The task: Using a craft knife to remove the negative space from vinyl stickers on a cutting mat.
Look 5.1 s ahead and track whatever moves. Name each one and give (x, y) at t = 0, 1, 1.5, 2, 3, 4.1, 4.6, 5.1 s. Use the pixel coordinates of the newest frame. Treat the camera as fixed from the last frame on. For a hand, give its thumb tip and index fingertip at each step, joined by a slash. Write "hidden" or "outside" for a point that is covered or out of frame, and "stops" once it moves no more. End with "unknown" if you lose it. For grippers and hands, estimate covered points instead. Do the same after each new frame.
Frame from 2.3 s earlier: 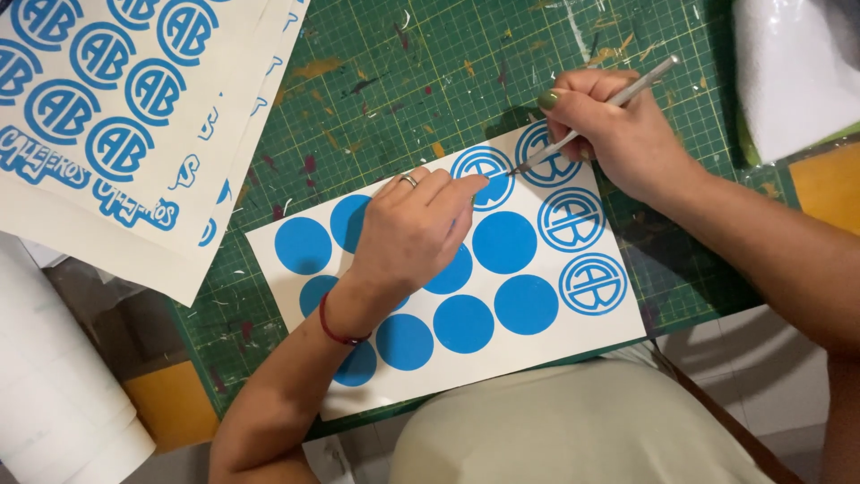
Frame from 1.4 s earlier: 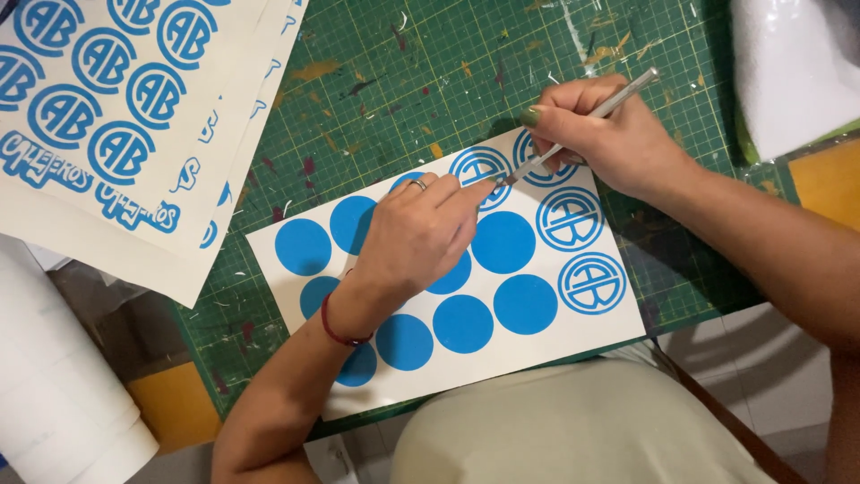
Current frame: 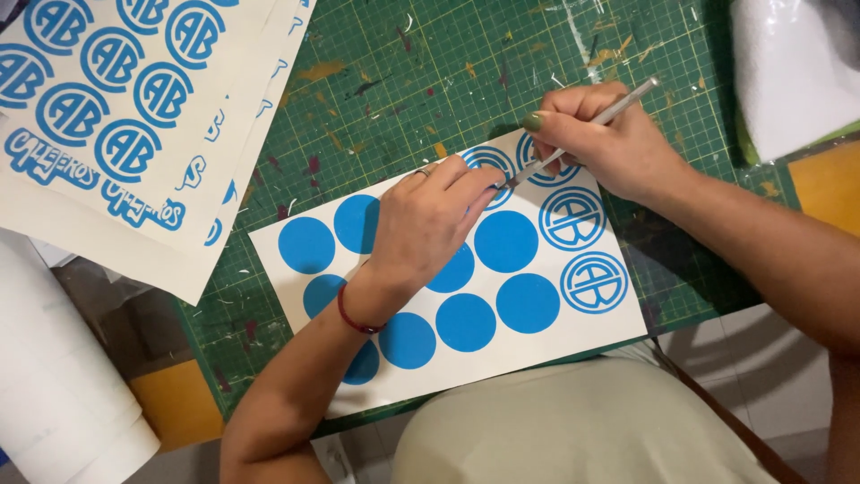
silver craft knife: (578, 136) (572, 141) (564, 143) (561, 147) (643, 162) (640, 234) stops
wad of blue vinyl scraps: hidden (437, 203) (459, 195) (459, 188) (455, 225) hidden hidden hidden
left hand: (495, 192)/(498, 175) (461, 186)/(473, 170) (471, 194)/(473, 183) (475, 197)/(474, 176) (494, 221)/(487, 221) (513, 249)/(507, 246) (501, 254)/(524, 236) (505, 252)/(525, 235)
right hand: (530, 117)/(540, 158) (526, 119)/(537, 161) (519, 124)/(528, 165) (515, 132)/(519, 168) (640, 136)/(614, 161) (624, 201)/(619, 238) (624, 201)/(613, 238) (622, 202)/(610, 237)

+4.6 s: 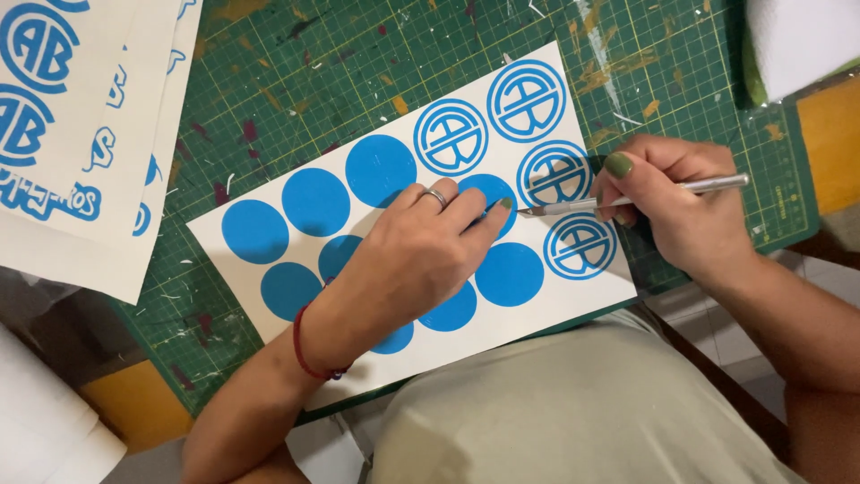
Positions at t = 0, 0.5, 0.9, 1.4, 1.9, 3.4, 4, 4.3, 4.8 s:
silver craft knife: (633, 196) (631, 196) (630, 196) (628, 198) (625, 202) (618, 206) stops
wad of blue vinyl scraps: hidden hidden hidden hidden (472, 204) (462, 199) (438, 204) (424, 206) (387, 210)
left hand: (478, 226)/(502, 204) (482, 223)/(503, 203) (482, 227)/(502, 204) (488, 226)/(503, 207) (475, 212)/(508, 199) (478, 188)/(477, 203) (422, 193)/(422, 219) (411, 221)/(405, 229) (403, 203)/(407, 208)
right hand: (616, 159)/(603, 202) (614, 161)/(599, 200) (615, 162)/(599, 201) (612, 164)/(595, 201) (607, 172)/(591, 208) (602, 179)/(587, 212) (596, 180)/(584, 212) stops

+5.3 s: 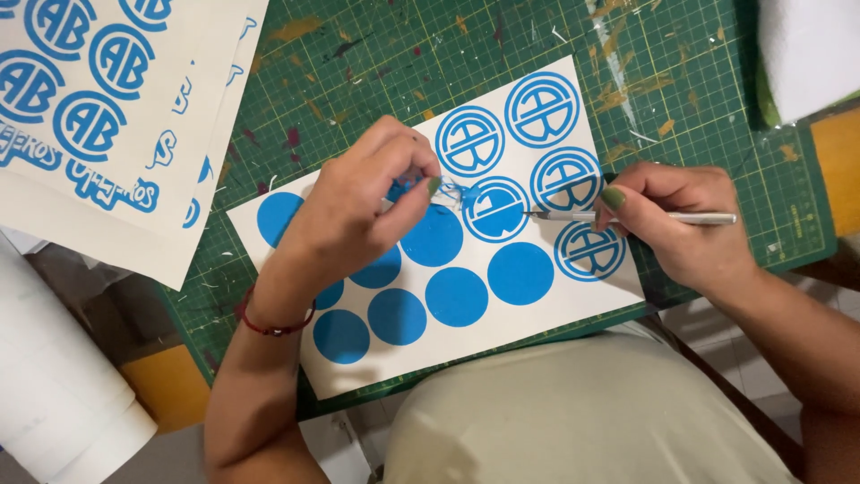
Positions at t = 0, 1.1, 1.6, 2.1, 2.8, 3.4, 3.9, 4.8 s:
silver craft knife: (630, 216) (641, 195) (617, 209) (615, 209) (619, 207) (617, 208) (611, 206) (597, 212)
wad of blue vinyl scraps: (407, 187) (384, 182) (422, 200) (444, 200) (449, 212) (441, 229) (464, 215) hidden
left hand: (431, 183)/(436, 181) (423, 203)/(403, 183) (450, 201)/(436, 193) (455, 200)/(454, 190) (466, 220)/(465, 199) (450, 236)/(454, 214) (474, 221)/(477, 207) (483, 209)/(489, 196)
right hand: (610, 195)/(599, 220) (641, 185)/(619, 194) (611, 181)/(601, 208) (606, 184)/(595, 208) (612, 181)/(600, 207) (610, 182)/(598, 209) (603, 181)/(589, 208) (588, 195)/(570, 210)

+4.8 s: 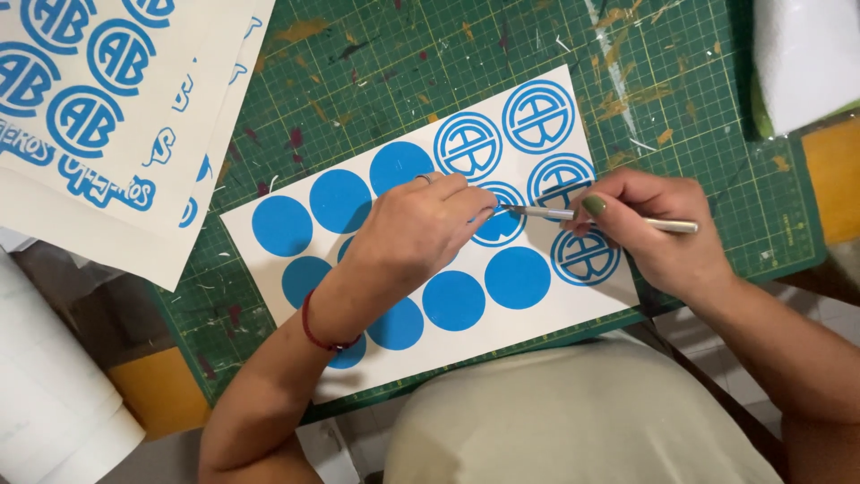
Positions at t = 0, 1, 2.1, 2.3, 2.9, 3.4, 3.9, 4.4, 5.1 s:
silver craft knife: (599, 218) (623, 218) (631, 233) (629, 232) (657, 217) (606, 215) (577, 217) (581, 241) (634, 207)
wad of blue vinyl scraps: hidden (485, 219) (483, 236) (481, 236) (468, 216) (490, 236) (494, 241) (513, 237) (463, 232)
left hand: (486, 213)/(492, 201) (489, 241)/(497, 209) (488, 248)/(519, 239) (506, 245)/(518, 241) (482, 211)/(498, 220) (497, 236)/(530, 233) (507, 244)/(532, 234) (504, 225)/(552, 224) (504, 236)/(520, 238)
right hand: (592, 202)/(573, 216) (632, 203)/(611, 222) (642, 212)/(624, 229) (638, 208)/(618, 228) (675, 192)/(652, 219) (545, 250)/(561, 222) (555, 223)/(545, 227) (556, 253)/(553, 250) (596, 238)/(592, 219)

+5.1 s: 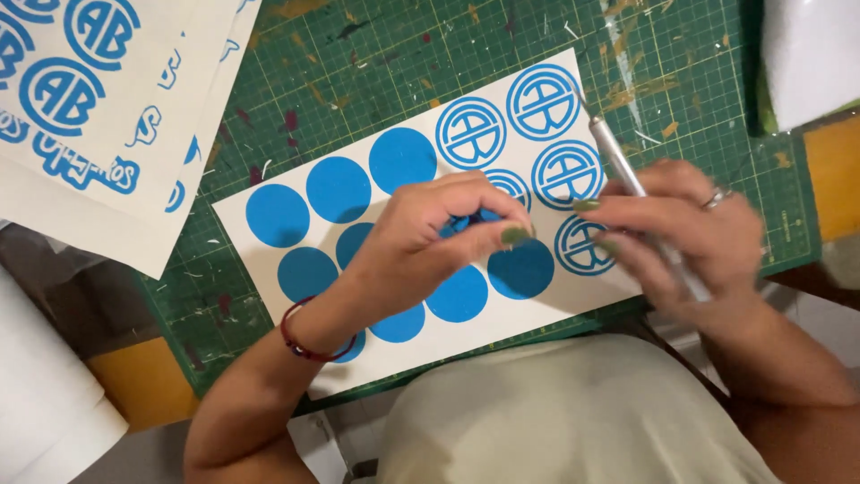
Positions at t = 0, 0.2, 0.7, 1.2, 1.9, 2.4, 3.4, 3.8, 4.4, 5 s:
silver craft knife: (642, 199) (663, 180) (653, 189) (641, 214) (670, 216) (655, 236) (644, 229) (636, 231) stops
wad of blue vinyl scraps: (468, 222) (460, 204) (452, 203) hidden hidden hidden hidden hidden hidden (468, 216)
left hand: (511, 226)/(527, 229) (479, 199)/(529, 181) (482, 197)/(503, 175) (500, 208)/(485, 219) (502, 222)/(510, 182) (522, 230)/(520, 206) (511, 230)/(504, 232) (513, 232)/(515, 220) (523, 222)/(522, 216) (486, 218)/(495, 223)
right hand: (602, 231)/(599, 211) (692, 189)/(633, 188) (696, 170)/(618, 185) (618, 187)/(607, 214) (676, 192)/(645, 215) (647, 210)/(635, 236) (630, 201)/(619, 230) (624, 206)/(607, 226) (621, 207)/(607, 229) (626, 210)/(610, 235)

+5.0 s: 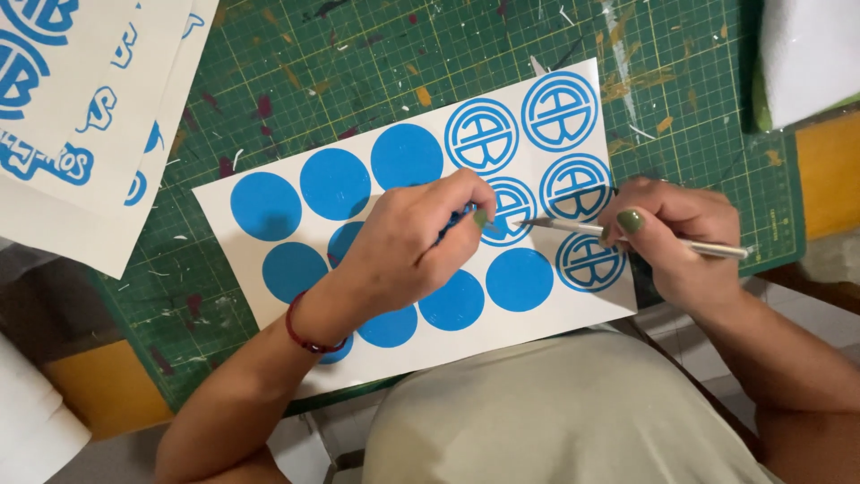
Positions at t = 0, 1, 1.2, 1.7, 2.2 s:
silver craft knife: (632, 238) (613, 242) (608, 243) (605, 240) (616, 247)
wad of blue vinyl scraps: (460, 215) hidden hidden (465, 236) hidden
left hand: (479, 218)/(488, 222) (472, 238)/(482, 233) (468, 241)/(488, 230) (478, 241)/(494, 228) (494, 245)/(507, 234)
right hand: (625, 210)/(606, 235) (602, 214)/(587, 241) (599, 216)/(584, 241) (598, 221)/(578, 240) (617, 233)/(599, 246)

